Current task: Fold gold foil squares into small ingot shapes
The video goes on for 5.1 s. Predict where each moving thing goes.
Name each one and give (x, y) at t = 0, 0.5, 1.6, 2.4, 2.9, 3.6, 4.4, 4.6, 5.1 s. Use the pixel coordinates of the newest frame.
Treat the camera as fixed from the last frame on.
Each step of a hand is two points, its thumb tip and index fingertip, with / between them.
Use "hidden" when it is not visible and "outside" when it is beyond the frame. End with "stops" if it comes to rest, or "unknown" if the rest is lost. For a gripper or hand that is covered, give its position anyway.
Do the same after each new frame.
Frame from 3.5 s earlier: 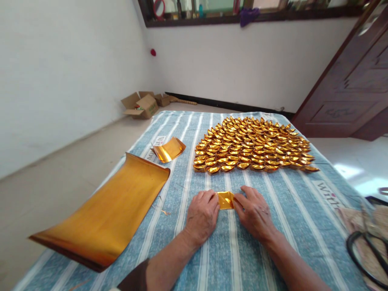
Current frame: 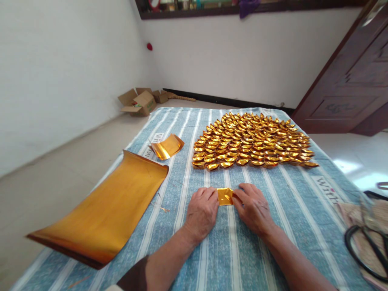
left hand: (219, 199)/(221, 197) (219, 199)/(221, 197) (219, 200)/(221, 197) (219, 199)/(221, 197) (219, 200)/(222, 198) (219, 201)/(224, 196) (222, 202)/(228, 194) stops
right hand: (235, 196)/(233, 196) (235, 196)/(233, 196) (235, 196)/(233, 197) (236, 196)/(234, 197) (235, 196)/(235, 197) (236, 195)/(234, 195) (239, 210)/(238, 200) (238, 203)/(237, 201) (237, 202)/(233, 203)

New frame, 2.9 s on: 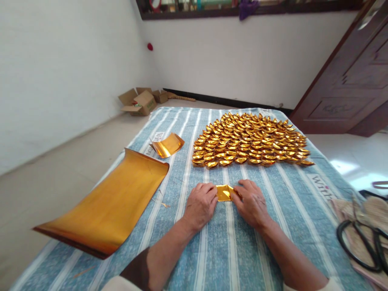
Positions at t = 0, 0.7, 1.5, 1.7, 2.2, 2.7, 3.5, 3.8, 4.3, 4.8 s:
left hand: (218, 197)/(220, 195) (218, 198)/(222, 193) (221, 199)/(227, 191) (221, 198)/(227, 192) (223, 198)/(228, 192) (223, 199)/(228, 191) (222, 199)/(227, 193) (222, 199)/(228, 192) (221, 197)/(227, 189) (213, 199)/(216, 178)
right hand: (234, 192)/(233, 194) (234, 191)/(233, 192) (237, 207)/(236, 197) (236, 199)/(235, 198) (235, 199)/(232, 199) (234, 201)/(231, 199) (233, 201)/(232, 202) (233, 202)/(231, 202) stops

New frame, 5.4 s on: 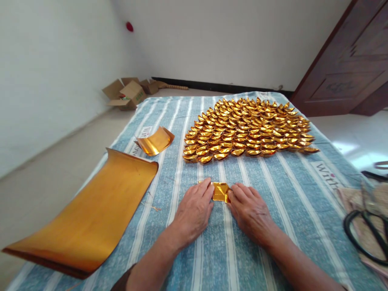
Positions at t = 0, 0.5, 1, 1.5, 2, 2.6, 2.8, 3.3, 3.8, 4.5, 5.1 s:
left hand: (210, 204)/(215, 188) (211, 206)/(215, 189) (229, 221)/(227, 192) (234, 224)/(228, 193) (233, 224)/(227, 195) (232, 223)/(228, 195) (232, 223)/(228, 195) (232, 222)/(228, 195) (233, 222)/(228, 193) (232, 223)/(228, 194) (219, 205)/(220, 193)
right hand: (228, 201)/(227, 199) (228, 202)/(227, 200) (229, 201)/(227, 198) (232, 201)/(228, 198) (235, 203)/(230, 200) (237, 202)/(231, 200) (238, 202)/(232, 201) (244, 211)/(238, 206) (228, 200)/(226, 187) (241, 203)/(241, 196) (231, 195)/(231, 190)

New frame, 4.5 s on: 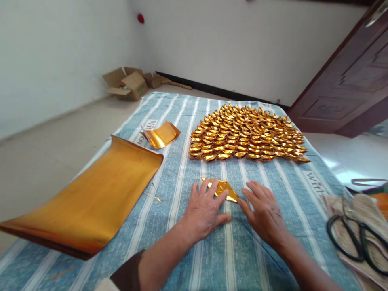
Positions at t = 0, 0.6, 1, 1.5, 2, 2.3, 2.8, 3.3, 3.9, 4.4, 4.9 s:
left hand: (231, 218)/(228, 192) (220, 201)/(221, 190) (210, 184)/(214, 187) (213, 195)/(215, 197) (212, 200)/(217, 199) (213, 195)/(215, 198) (212, 192)/(214, 196) (212, 194)/(214, 197) (215, 194)/(215, 196) (216, 191)/(214, 196) (216, 191)/(215, 196)
right hand: (241, 200)/(241, 194) (232, 193)/(231, 188) (232, 190)/(232, 193) (233, 211)/(225, 213) (228, 206)/(223, 207) (229, 197)/(226, 201) (229, 192)/(228, 195) (228, 192)/(228, 197) (227, 192)/(227, 196) (226, 199)/(226, 203) (227, 194)/(229, 201)

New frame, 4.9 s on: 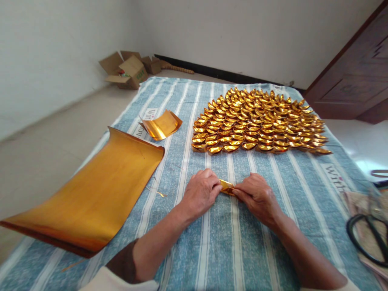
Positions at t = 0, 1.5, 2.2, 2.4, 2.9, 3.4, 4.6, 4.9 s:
left hand: (221, 185)/(220, 190) (222, 189)/(221, 193) (222, 189)/(219, 193) (222, 188)/(219, 191) (221, 187)/(218, 190) (221, 186)/(218, 190) (227, 187)/(230, 191) (226, 190)/(233, 193)

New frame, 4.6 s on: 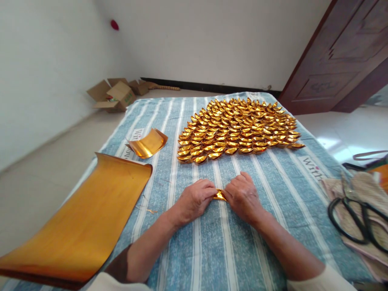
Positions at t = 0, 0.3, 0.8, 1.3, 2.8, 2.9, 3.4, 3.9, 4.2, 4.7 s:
left hand: (214, 195)/(219, 198) (214, 198)/(221, 200) (215, 202)/(222, 197) (216, 202)/(221, 199) (216, 214)/(221, 200) (216, 218)/(221, 199) (218, 219)/(220, 200) (213, 212)/(219, 199) (206, 188)/(211, 192) (208, 197)/(209, 197)
right hand: (223, 188)/(229, 196) (223, 189)/(229, 197) (225, 187)/(232, 196) (239, 187)/(245, 198) (221, 210)/(217, 199) (222, 214)/(217, 199) (229, 216)/(224, 205) stops

